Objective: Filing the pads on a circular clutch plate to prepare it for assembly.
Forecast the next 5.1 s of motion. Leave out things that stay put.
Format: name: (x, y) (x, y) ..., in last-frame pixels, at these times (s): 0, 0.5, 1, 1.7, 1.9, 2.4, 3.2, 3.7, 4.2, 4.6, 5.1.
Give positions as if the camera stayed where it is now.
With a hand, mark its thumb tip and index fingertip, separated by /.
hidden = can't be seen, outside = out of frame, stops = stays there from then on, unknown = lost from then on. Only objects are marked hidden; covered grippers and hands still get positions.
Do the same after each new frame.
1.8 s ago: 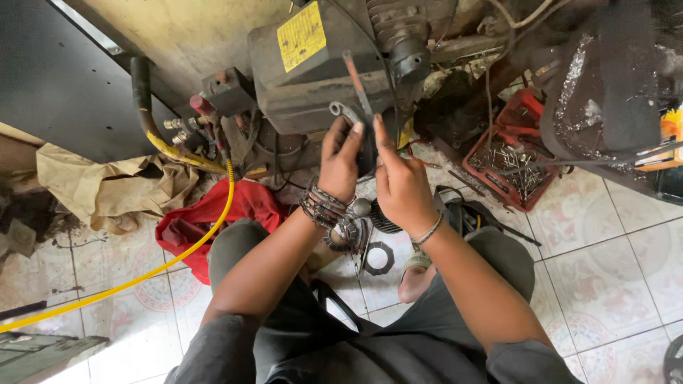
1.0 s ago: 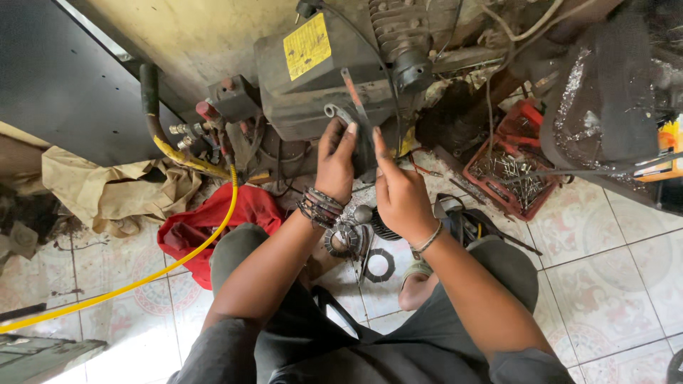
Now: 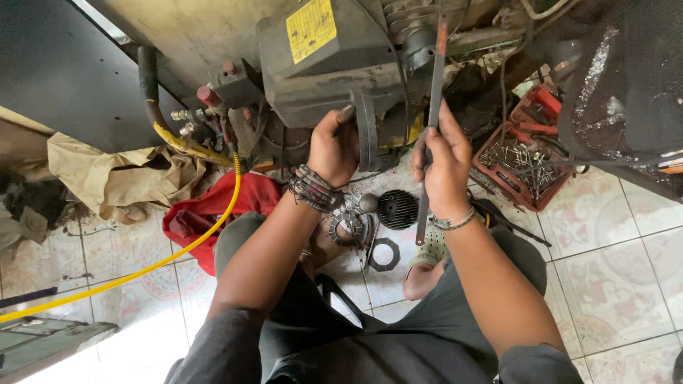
hacksaw blade with orange end: (432, 130) (405, 111) (407, 137) (411, 135) (402, 147) (404, 156) (395, 161) (397, 162) (401, 168) (399, 168) (404, 165)
left hand: (349, 110)/(358, 115) (366, 128)/(372, 124) (373, 139)/(371, 132) (359, 120)/(368, 116) (366, 119)/(373, 117) (374, 116)/(382, 113) (359, 105)/(369, 106) (361, 112)/(367, 109) (359, 115)/(364, 109) (365, 113)/(370, 106) (375, 118)/(379, 109)
right hand: (430, 131)/(436, 96) (415, 136)/(414, 95) (407, 139)/(385, 107) (411, 142)/(407, 110) (410, 149)/(410, 106) (402, 152)/(396, 110) (394, 163)/(380, 121) (397, 162)/(381, 119) (399, 162)/(383, 118) (399, 163)/(383, 120) (400, 156)/(386, 113)

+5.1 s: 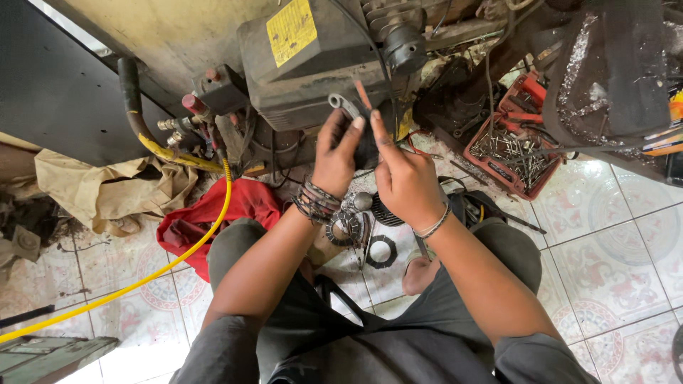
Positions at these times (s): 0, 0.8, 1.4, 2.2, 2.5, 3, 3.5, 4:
curved grey metal shoe with friction pad: (363, 126) (354, 118) (361, 122) (345, 114) (351, 119) (367, 125) (353, 121) (358, 122)
left hand: (361, 118)/(364, 109) (349, 112)/(354, 106) (364, 117)/(368, 113) (339, 106)/(343, 101) (342, 113)/(348, 108) (370, 127)/(374, 122) (351, 112)/(356, 107) (360, 116)/(363, 110)
right hand: (388, 155)/(370, 113) (384, 160)/(366, 119) (387, 155)/(373, 115) (377, 162)/(360, 122) (378, 165)/(362, 125) (389, 148)/(374, 105) (380, 163)/(365, 121) (383, 155)/(370, 113)

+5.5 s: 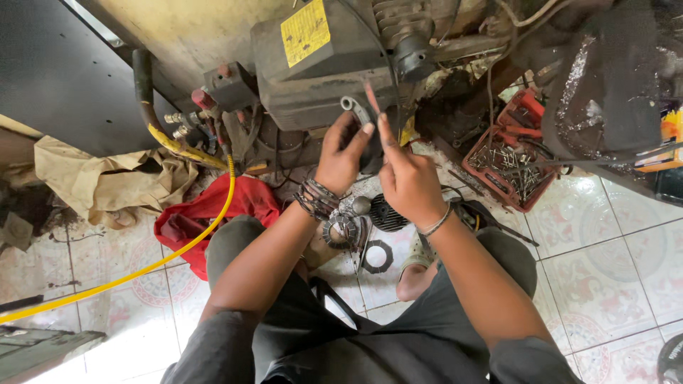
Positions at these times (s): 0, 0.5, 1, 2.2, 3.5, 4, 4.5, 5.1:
curved grey metal shoe with friction pad: (369, 128) (358, 122) (364, 127) (349, 120) (362, 126) (361, 124) (361, 131) (369, 131)
hacksaw blade with orange end: (396, 163) (391, 173) (392, 163) (384, 173) (403, 151) (407, 141) (414, 142) (405, 152)
left hand: (370, 127)/(372, 125) (357, 112)/(362, 111) (364, 121)/(367, 121) (344, 108)/(350, 108) (365, 143)/(358, 134) (364, 141)/(358, 134) (348, 123)/(357, 116) (360, 129)/(378, 113)
right hand: (392, 160)/(379, 117) (387, 165)/(373, 123) (386, 159)/(375, 116) (383, 172)/(366, 130) (401, 148)/(381, 120) (409, 143)/(398, 112) (410, 139)/(409, 105) (402, 148)/(407, 110)

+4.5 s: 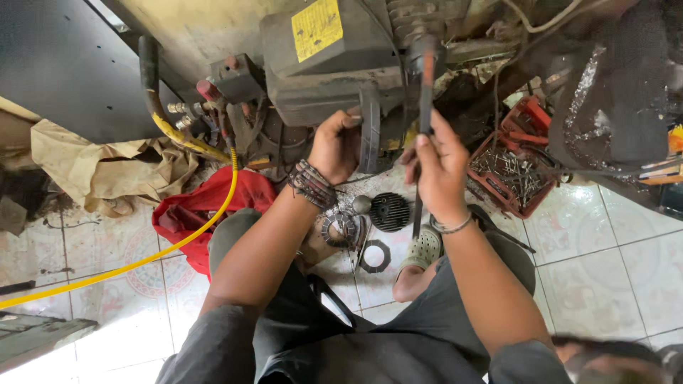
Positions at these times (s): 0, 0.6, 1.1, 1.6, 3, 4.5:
curved grey metal shoe with friction pad: (369, 129) (378, 130) (369, 124) (366, 119) (362, 116) (369, 119)
hacksaw blade with orange end: (423, 143) (413, 152) (395, 165) (398, 172) (394, 172) (400, 171)
left hand: (357, 120)/(366, 114) (369, 127)/(387, 112) (361, 116)/(369, 103) (363, 115)/(368, 100) (358, 111)/(361, 96) (370, 116)/(371, 105)
right hand: (419, 139)/(420, 105) (410, 148)/(418, 110) (395, 166)/(382, 127) (397, 168)/(382, 125) (395, 168)/(380, 127) (397, 161)/(387, 120)

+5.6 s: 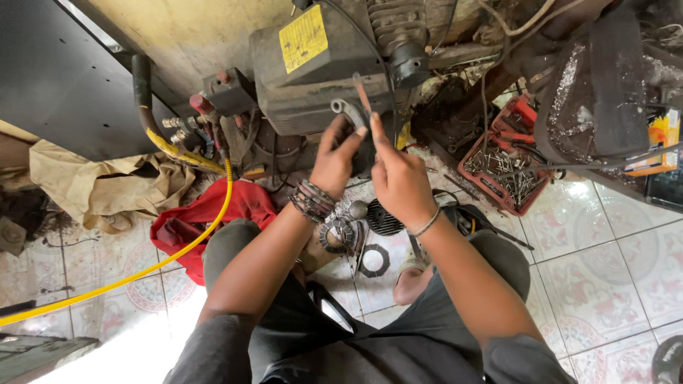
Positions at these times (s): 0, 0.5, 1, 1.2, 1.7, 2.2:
hacksaw blade with orange end: (386, 161) (386, 172) (386, 174) (388, 166) (432, 153) (433, 152)
left hand: (367, 127)/(366, 114) (353, 121)/(355, 109) (355, 120)/(355, 105) (368, 126)/(370, 109) (338, 129)/(357, 127) (350, 140)/(373, 124)
right hand: (385, 160)/(372, 116) (383, 164)/(367, 124) (382, 165)/(370, 126) (387, 161)/(380, 126) (435, 140)/(448, 98) (433, 140)/(441, 103)

